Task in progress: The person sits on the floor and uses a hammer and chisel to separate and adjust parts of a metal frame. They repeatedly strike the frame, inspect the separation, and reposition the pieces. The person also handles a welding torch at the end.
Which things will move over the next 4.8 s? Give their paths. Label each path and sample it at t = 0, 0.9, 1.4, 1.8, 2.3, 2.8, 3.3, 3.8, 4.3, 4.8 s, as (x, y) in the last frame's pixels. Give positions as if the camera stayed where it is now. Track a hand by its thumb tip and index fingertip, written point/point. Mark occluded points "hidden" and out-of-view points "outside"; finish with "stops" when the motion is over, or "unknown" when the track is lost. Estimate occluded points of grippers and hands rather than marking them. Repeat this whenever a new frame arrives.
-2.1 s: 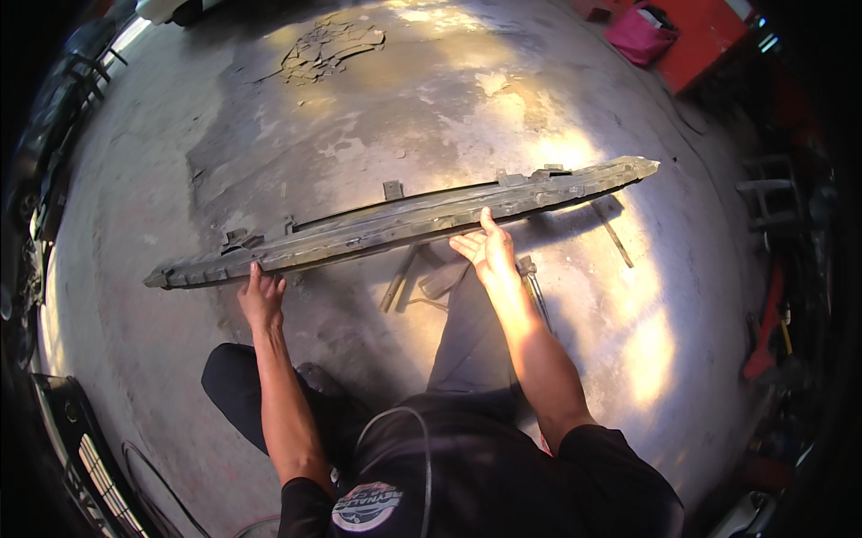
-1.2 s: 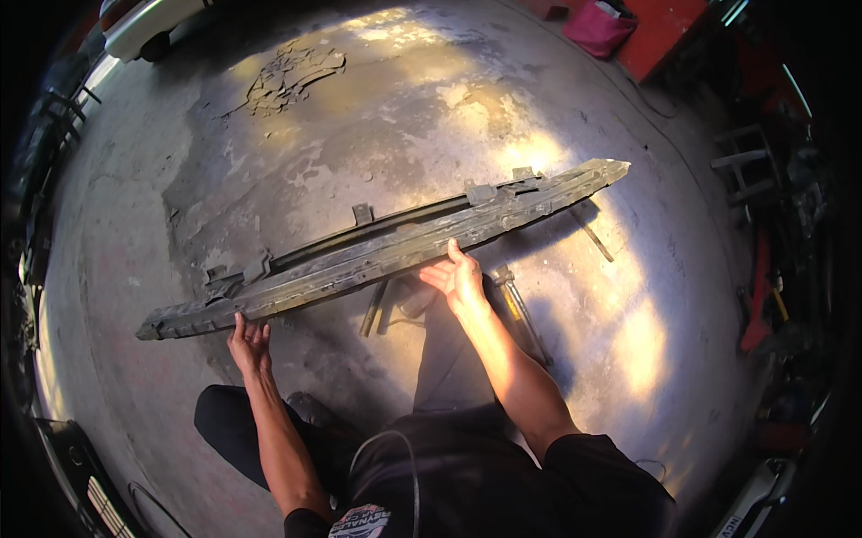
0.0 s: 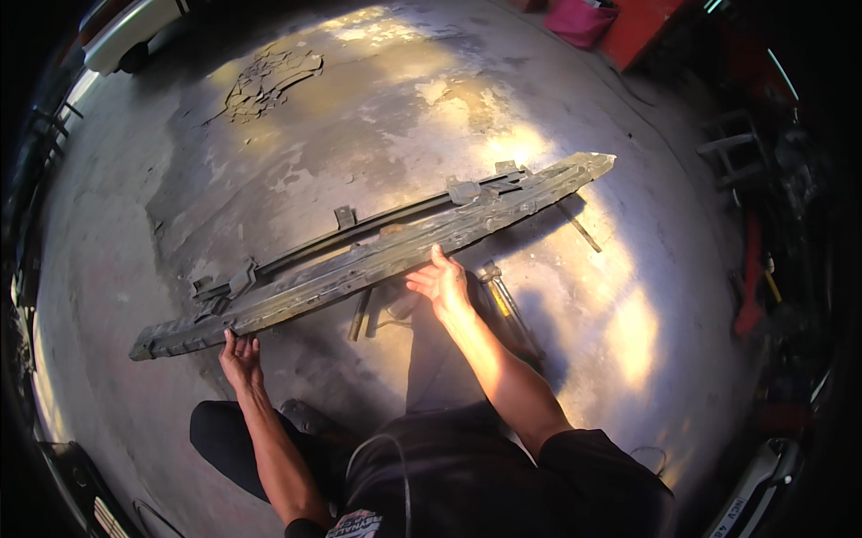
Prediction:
gray metal bumper frame: (368, 264) (373, 257) (357, 261) (342, 269) (348, 270) (347, 271) (345, 272) (336, 276) (359, 264) (367, 261)
right hand: (437, 244)/(431, 258) (435, 237)/(428, 249) (441, 231)/(431, 244) (446, 232)/(431, 244) (448, 238)/(440, 250) (447, 239)/(440, 248) (448, 241)/(437, 252) (450, 241)/(439, 252) (438, 240)/(437, 252) (437, 246)/(451, 260)

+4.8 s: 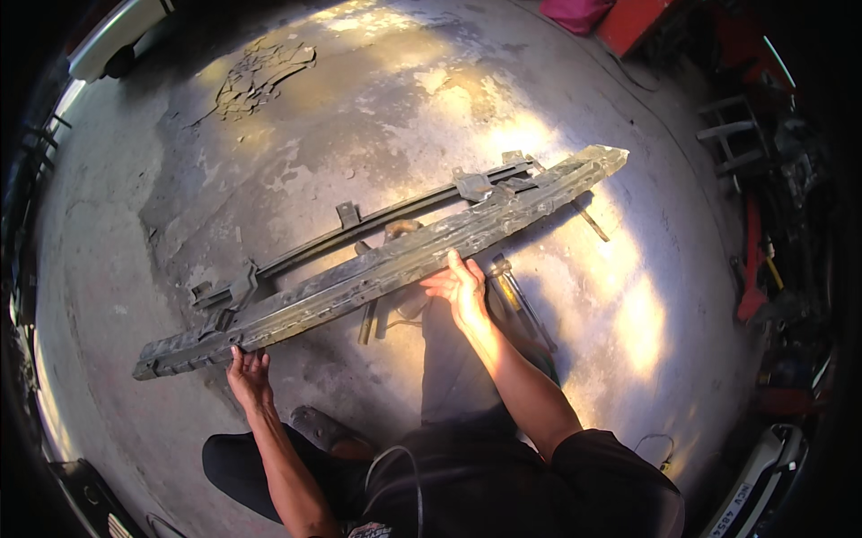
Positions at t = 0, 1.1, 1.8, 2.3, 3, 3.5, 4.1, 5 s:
gray metal bumper frame: (380, 269) (354, 281) (350, 286) (355, 290) (344, 299) (351, 286) (368, 293) (323, 311)
ball-peen hammer with metal handle: (370, 308) (370, 308) (370, 308) (370, 308) (385, 326) (422, 344) (404, 363) (383, 368)
short sledgehammer with wooden handle: (416, 301) (416, 301) (416, 301) (416, 301) (416, 301) (411, 324) (396, 361) (409, 370)
left hand: (230, 347)/(242, 344) (238, 342)/(249, 347) (239, 337)/(250, 338) (285, 347)/(292, 341) (288, 343)/(300, 337) (283, 335)/(293, 330) (308, 354)/(318, 353) (180, 382)/(174, 381)
right hand: (453, 252)/(465, 263) (463, 246)/(456, 261) (468, 247)/(455, 263) (465, 242)/(456, 249) (383, 335)/(391, 323) (453, 380)/(455, 367) (462, 368)/(460, 356) (423, 364)/(429, 361)

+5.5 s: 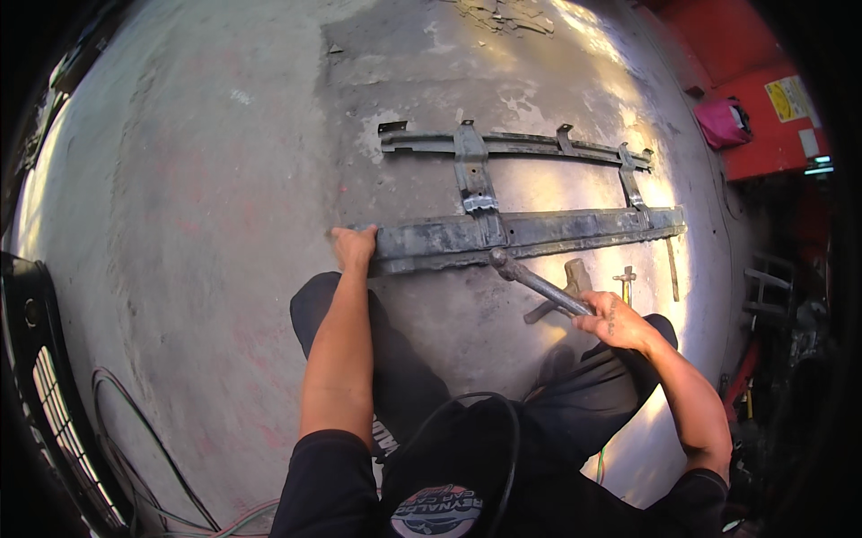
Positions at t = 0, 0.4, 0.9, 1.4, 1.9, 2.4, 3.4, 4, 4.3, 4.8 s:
gray metal bumper frame: (536, 233) (527, 230) (519, 224) (512, 227) (525, 223) (522, 228) (530, 227) (522, 226) stops
ball-peen hammer with metal handle: (550, 291) (516, 254) (456, 99) (445, 109) (442, 141) (430, 151) (443, 116) (478, 282) (462, 320) (442, 328)
left hand: (374, 227)/(338, 231) (369, 225)/(339, 236) (357, 227)/(342, 244) (357, 227)/(344, 243) (356, 226)/(342, 243) (359, 223)/(345, 242) (357, 221)/(343, 239) (356, 212)/(342, 227) (349, 214)/(339, 226) (327, 220)/(323, 233)
right hand: (578, 321)/(577, 308) (521, 282)/(518, 272) (458, 121)/(461, 107) (455, 130)/(458, 114) (447, 166)/(454, 143) (438, 172)/(447, 147) (441, 143)/(451, 116) (500, 308)/(494, 281) (488, 343)/(478, 318) (460, 352)/(453, 336)

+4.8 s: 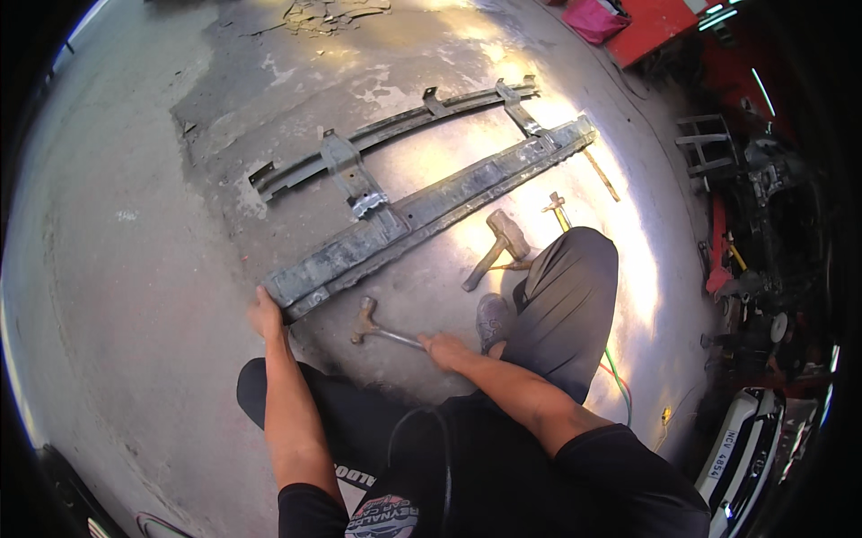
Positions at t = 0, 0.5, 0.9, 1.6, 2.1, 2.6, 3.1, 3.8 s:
gray metal bumper frame: (438, 208) (469, 195) (461, 199) (468, 174) (478, 176) stops
ball-peen hammer with metal handle: (407, 340) (437, 339) stops
left hand: (258, 287)/(262, 301) (255, 321)/(263, 332) (317, 280)/(325, 283) (251, 247)/(251, 247) (332, 217)/(325, 216) (347, 204)/(343, 213) (348, 203)/(344, 210) (356, 201)/(348, 210)
right hand: (435, 355)/(422, 343) (489, 199)/(498, 202) (496, 186)/(493, 197) (515, 171)/(504, 176) (504, 181)/(498, 187) (511, 180)/(512, 184) stops

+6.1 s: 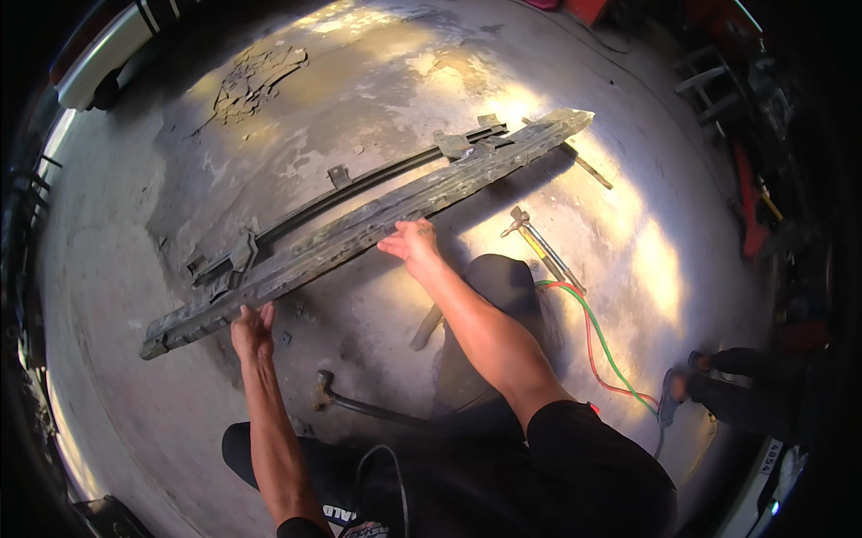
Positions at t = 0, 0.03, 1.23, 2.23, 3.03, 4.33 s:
gray metal bumper frame: (364, 229) (364, 229) (393, 186) (364, 168) (338, 168) (346, 176)
left hand: (241, 304)/(253, 308) (241, 305)/(253, 308) (194, 297)/(200, 293) (240, 227)/(233, 213) (233, 213)/(227, 201) (246, 237)/(233, 234)
right hand: (402, 222)/(403, 222) (403, 224)/(403, 224) (379, 185)/(382, 192) (361, 174)/(352, 172) (374, 170)/(370, 178) (395, 158)/(367, 164)

